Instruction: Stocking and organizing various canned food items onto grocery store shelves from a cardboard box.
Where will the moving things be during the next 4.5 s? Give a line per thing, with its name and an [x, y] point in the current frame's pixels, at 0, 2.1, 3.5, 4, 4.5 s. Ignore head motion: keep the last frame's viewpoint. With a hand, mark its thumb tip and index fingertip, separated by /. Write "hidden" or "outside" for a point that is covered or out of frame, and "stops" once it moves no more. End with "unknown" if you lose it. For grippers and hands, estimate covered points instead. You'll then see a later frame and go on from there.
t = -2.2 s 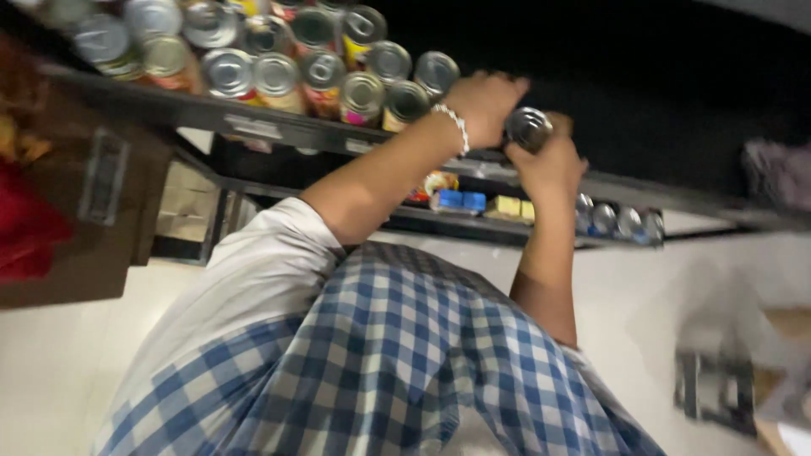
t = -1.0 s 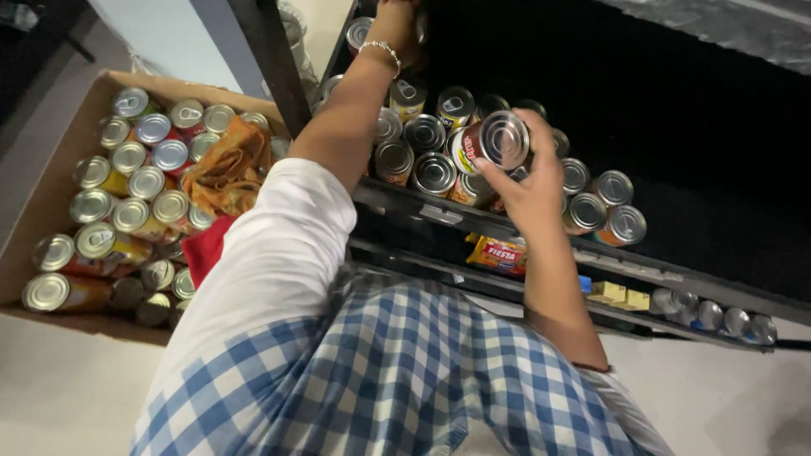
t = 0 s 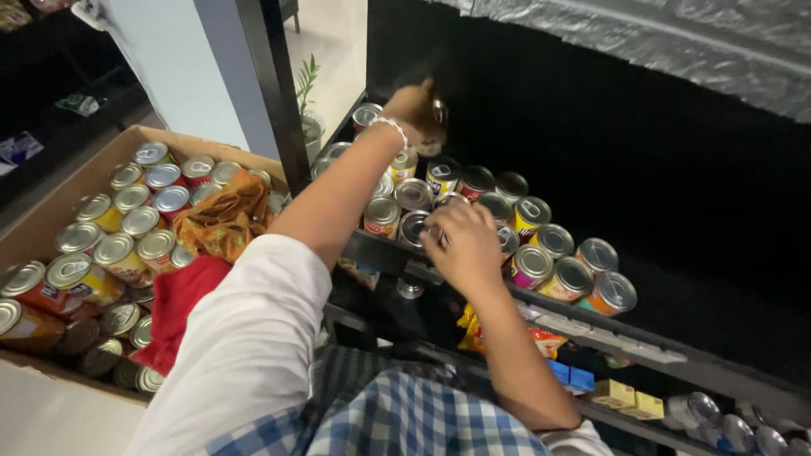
tall yellow pull-tab can: hidden [532, 215] [541, 249] [535, 248] [529, 243]
left hand: [443, 127]/[423, 81] [508, 215]/[523, 196] unknown
right hand: [423, 235]/[434, 219] [509, 264]/[579, 219] [508, 268]/[537, 236] [501, 267]/[530, 235] [496, 264]/[524, 231]

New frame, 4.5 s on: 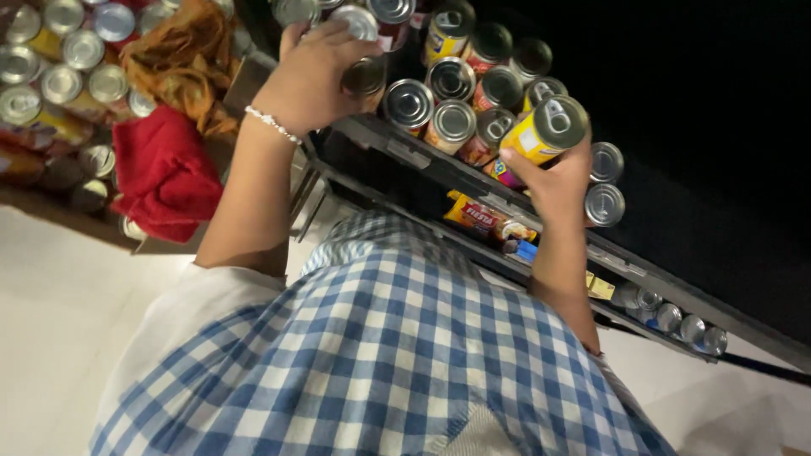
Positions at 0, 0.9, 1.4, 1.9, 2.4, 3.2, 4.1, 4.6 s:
tall yellow pull-tab can: [547, 129] [542, 131] [534, 128] [549, 136] [542, 131] [532, 126] [488, 146] [488, 146]
green pull-tab can: hidden hidden [404, 77] [404, 105] stops
orange baked beans can: [364, 81] [364, 81] [363, 65] [363, 36] [474, 94] [448, 126] stops
cream and red can: [294, 10] [294, 10] [294, 10] [294, 10] [294, 10] outside [368, 163] [376, 185]
right hand: [502, 151]/[545, 113] [507, 150]/[552, 109] [503, 148]/[543, 110] [508, 155]/[554, 117] [501, 149]/[552, 109] [500, 147]/[577, 91] [362, 195]/[370, 123] [377, 218]/[371, 161]

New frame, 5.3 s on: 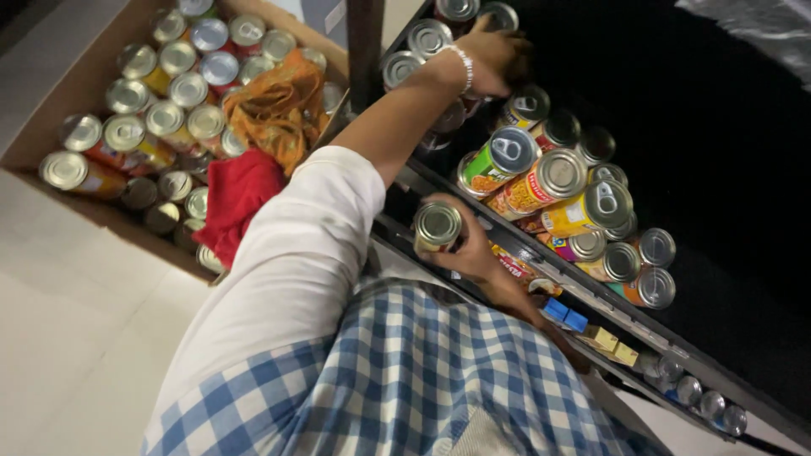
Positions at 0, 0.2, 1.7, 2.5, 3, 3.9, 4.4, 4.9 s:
green pull-tab can: [497, 161] [497, 161] [497, 161] [425, 184] [464, 209] [460, 214] [465, 213] [466, 202]
orange baked beans can: [539, 185] [539, 185] [539, 185] [539, 185] [539, 185] [539, 185] [476, 114] [481, 176]
cream and red can: [437, 228] [442, 230] [450, 235] [452, 255] [461, 269] [457, 273] [462, 271] [464, 263]
wide red and yellow can: [471, 177] [471, 177] [471, 177] [472, 161] [473, 155] [442, 146] stops
left hand: [500, 90]/[523, 73] [510, 81]/[518, 70] [425, 122]/[466, 91] [429, 215]/[455, 152] [471, 176]/[488, 114] [458, 149]/[474, 118] [486, 135]/[509, 70] [465, 183]/[495, 141]
right hand: [425, 256]/[431, 199] [428, 259]/[437, 202] [429, 263]/[438, 207] [427, 275]/[435, 223] [434, 280]/[443, 241] [430, 292]/[436, 247] [437, 292]/[443, 247] [440, 288]/[444, 237]

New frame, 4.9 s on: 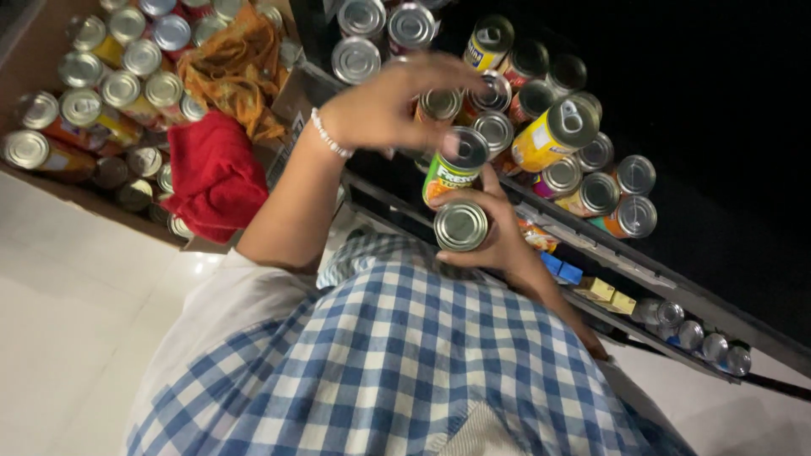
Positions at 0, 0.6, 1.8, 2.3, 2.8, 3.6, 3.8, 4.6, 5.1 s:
tall yellow pull-tab can: [556, 133] [556, 133] [556, 133] [587, 124] outside hidden hidden [484, 19] hidden
green pull-tab can: [455, 165] [454, 39] [447, 90] stops
cream and red can: [461, 227] [490, 203] outside hidden hidden hidden hidden hidden hidden
wide red and yellow can: [489, 94] [489, 94] [489, 94] [489, 94] [489, 94] [489, 94] [489, 94] [489, 94] [481, 139]
yellow pull-tab can with blue logo: [488, 43] [488, 43] [488, 43] [488, 43] [488, 43] [575, 38] [549, 32] hidden hidden
left hand: [451, 144]/[476, 95] [469, 58]/outside [481, 42]/outside [550, 101]/[585, 35] outside [524, 44]/[556, 7] [529, 26]/[548, 5] [493, 137]/[531, 90] [462, 161]/[482, 120]
right hand: [441, 257]/[438, 205] [484, 224]/[481, 170] [547, 182]/[653, 156] [525, 144]/[591, 89] [537, 161]/[547, 140] [514, 183]/[528, 163] [516, 194]/[532, 171] [477, 210]/[505, 154] [463, 209]/[486, 165]

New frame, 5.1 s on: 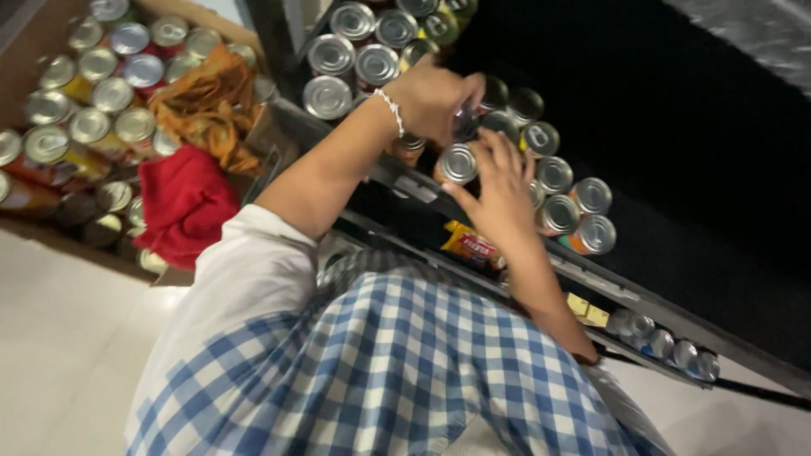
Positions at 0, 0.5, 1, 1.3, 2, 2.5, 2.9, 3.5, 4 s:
wide red and yellow can: [464, 120] [379, 27] [360, 47] [368, 50] stops
small red pull-tab can: [533, 148] [533, 148] [533, 148] [533, 148] [533, 148] [533, 148] [533, 148] [532, 158] [548, 99]
small red can: [489, 95] [489, 95] [489, 95] [493, 93] [458, 121] [460, 119] stops
small red can: [498, 128] [498, 128] [498, 128] [498, 128] [498, 128] [498, 128] [512, 127] [469, 70] hidden
left hand: [446, 144]/[466, 104] [379, 47]/[369, 25] [372, 74]/[367, 21] [473, 88]/[483, 63] [488, 111]/[478, 99] [484, 141]/[483, 112] [532, 148]/[512, 118] [488, 102]/[486, 83] [539, 129]/[603, 57]
right hand: [446, 188]/[469, 146] [439, 185]/[462, 134] [423, 167]/[452, 120] [439, 170]/[468, 122] [485, 186]/[530, 153] [487, 178]/[535, 155] [493, 178]/[534, 149] [496, 183]/[527, 151] [529, 100]/[600, 63]

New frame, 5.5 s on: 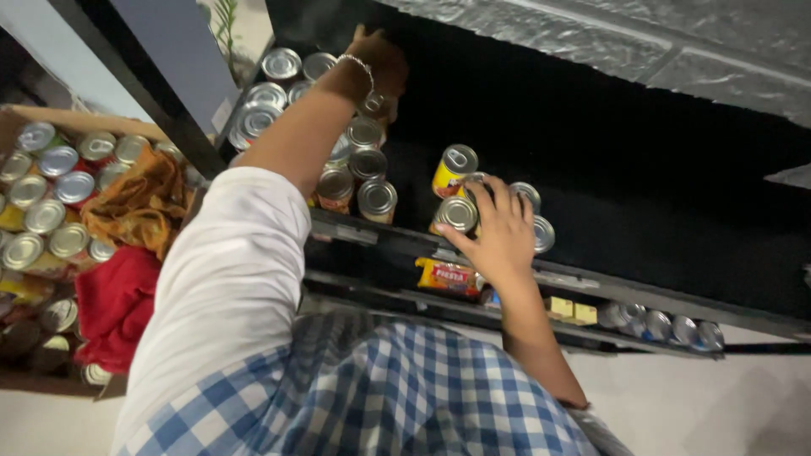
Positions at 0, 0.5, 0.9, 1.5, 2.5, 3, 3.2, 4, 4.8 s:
small red pull-tab can: [384, 89] [352, 120] stops
small magenta can: [455, 217] [455, 217] [455, 217] [455, 217] [378, 181] [374, 177] stops
small yellow pull-tab can: [454, 170] [438, 187] [422, 183] hidden [389, 221] stops
small blue and yellow can: hidden hidden [446, 185] [446, 185] [446, 185] [440, 184] [429, 163] [375, 154] [375, 154]
small orange can with silver lid: [523, 199] [523, 199] [523, 199] [523, 199] [491, 205] hidden hidden hidden hidden
left hand: [396, 91]/[400, 65] [459, 186]/[465, 176] [436, 183]/[435, 171] [417, 242]/[412, 221] [386, 200]/[397, 188] [406, 245]/[409, 231] [417, 257]/[424, 243] [414, 254]/[427, 251] [386, 223]/[397, 216]
right hand: [438, 228]/[468, 184] [424, 235]/[460, 196] [433, 235]/[456, 193] [466, 246]/[492, 193] [457, 221]/[478, 179] [447, 201]/[463, 165] [434, 178]/[453, 143] [484, 275]/[471, 223] [409, 137]/[426, 128]

